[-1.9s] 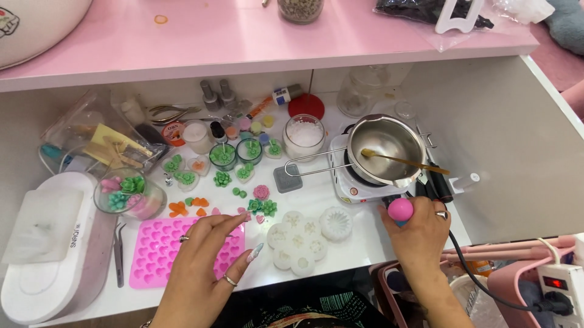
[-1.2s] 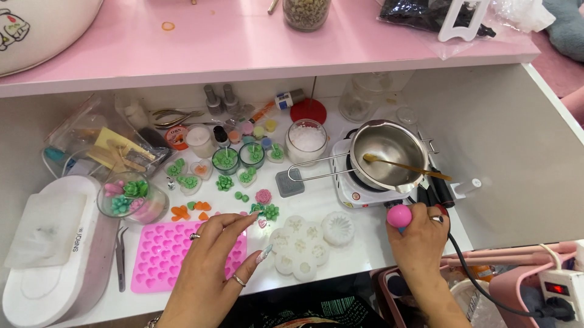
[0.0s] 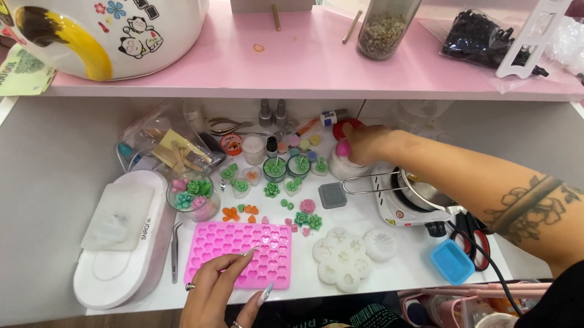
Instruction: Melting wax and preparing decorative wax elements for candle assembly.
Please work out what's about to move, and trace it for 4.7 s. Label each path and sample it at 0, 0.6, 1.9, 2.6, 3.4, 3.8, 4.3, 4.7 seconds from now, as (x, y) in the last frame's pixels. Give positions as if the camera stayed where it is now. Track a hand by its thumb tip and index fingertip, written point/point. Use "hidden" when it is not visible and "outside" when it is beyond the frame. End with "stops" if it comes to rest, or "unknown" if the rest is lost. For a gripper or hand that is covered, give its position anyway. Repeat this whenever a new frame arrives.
clear glass jar lid: hidden (448, 135) (393, 119) (352, 147) stops
left hand: (260, 293)/(247, 255) (223, 279)/(234, 258) (306, 243)/(308, 212) (276, 249)/(273, 214) (236, 202)/(232, 178) (153, 203)/(143, 178) (202, 217)/(192, 179) (249, 178)/(245, 141)
right hand: (347, 151)/(352, 133) (447, 141)/(439, 126) (390, 123)/(397, 111) (353, 159)/(349, 133) (346, 163)/(337, 127) (346, 276)/(332, 251) (349, 272)/(343, 257) (374, 270)/(370, 257)

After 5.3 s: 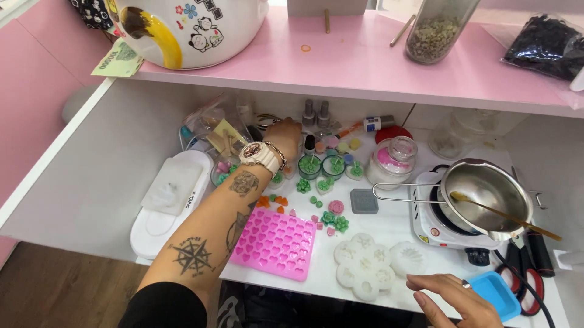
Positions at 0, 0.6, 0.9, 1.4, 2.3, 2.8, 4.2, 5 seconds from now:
white candle in small glass: (303, 169) (329, 213) (371, 276) (374, 266) (383, 278) (383, 272) (351, 284) (359, 292)
left hand: (289, 152)/(294, 132) (325, 236)/(334, 181) (369, 310)/(376, 249) (359, 285)/(356, 245) (373, 290)/(381, 271) (371, 275)/(373, 265) (335, 240)/(356, 266) (333, 254)/(337, 272)
right hand: (414, 294)/(413, 278) (381, 267)/(374, 232) (405, 247)/(362, 243) (420, 269)/(368, 245) (417, 271)/(378, 251) (411, 268)/(370, 251) (383, 297)/(375, 269) (380, 305)/(369, 277)

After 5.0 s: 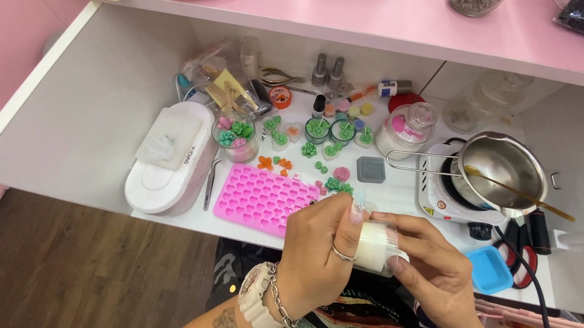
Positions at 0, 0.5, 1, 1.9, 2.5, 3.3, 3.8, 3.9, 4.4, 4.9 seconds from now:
white candle in small glass: (374, 248) (375, 247) (373, 250) (374, 228) (388, 226) (295, 94) (296, 102) (296, 102) (303, 103) (303, 103)
left hand: (356, 206)/(354, 226) (360, 213)/(351, 232) (354, 219)/(355, 230) (346, 196)/(394, 223) (357, 200)/(402, 223) (298, 111)/(299, 82) (293, 119)/(298, 93) (293, 120)/(296, 93) (295, 94)/(302, 55) (256, 217)/(254, 197)
right hand: (390, 263)/(382, 235) (387, 263)/(379, 235) (391, 261)/(381, 235) (409, 233)/(401, 213) (424, 219)/(408, 202) (443, 244)/(435, 230) (445, 253)/(439, 237) (443, 253)/(436, 238) (440, 254)/(437, 243) (414, 246)/(405, 239)

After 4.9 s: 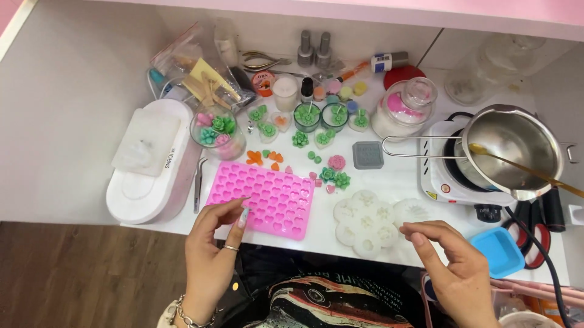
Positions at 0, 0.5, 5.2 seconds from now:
left hand: (244, 221)/(241, 200) (217, 224)/(219, 207) (255, 185)/(246, 152)
right hand: (415, 239)/(405, 231) (398, 236)/(390, 229) unknown

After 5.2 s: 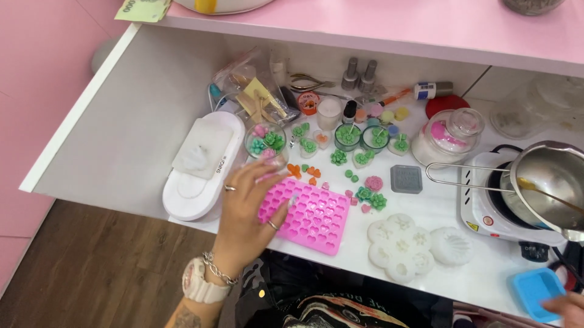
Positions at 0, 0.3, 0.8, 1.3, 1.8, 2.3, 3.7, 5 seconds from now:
orange wax decoration: (314, 171) (314, 171) (314, 171) (326, 173) (337, 175) hidden (326, 109) (324, 111)
small orange wax heart: (312, 180) (312, 180) (312, 180) (312, 180) (312, 180) (312, 180) (312, 180) (326, 176)
left hand: (289, 204)/(285, 172) (307, 242)/(304, 214) (310, 210)/(311, 188) (325, 193)/(320, 173) (329, 185)/(336, 176) (329, 181)/(334, 176) (319, 138)/(326, 125) (321, 180)/(324, 171)

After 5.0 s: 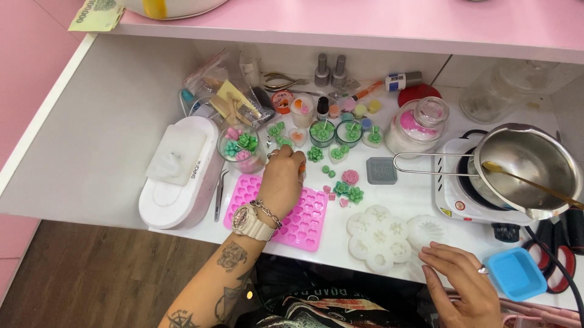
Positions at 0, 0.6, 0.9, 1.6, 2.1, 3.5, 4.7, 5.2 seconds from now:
small orange wax heart: (302, 169) (306, 96) (305, 105) stops
long gold stirring spoon: (536, 184) (536, 184) (536, 184) (536, 184) (536, 184) (536, 184) (536, 184) (577, 180)
left hand: (299, 173)/(302, 164) (301, 107)/(304, 93) (295, 100)/(301, 91) (288, 103)/(295, 93) (295, 106)/(295, 92) (300, 213)/(303, 202) (274, 232)/(275, 213) (277, 235)/(284, 219)
right hand: (424, 270)/(422, 255) (425, 270)/(422, 256) (430, 270)/(429, 259) (429, 271)/(428, 259) (428, 272)/(427, 258) (385, 261)/(382, 242) (292, 167)/(288, 161) outside

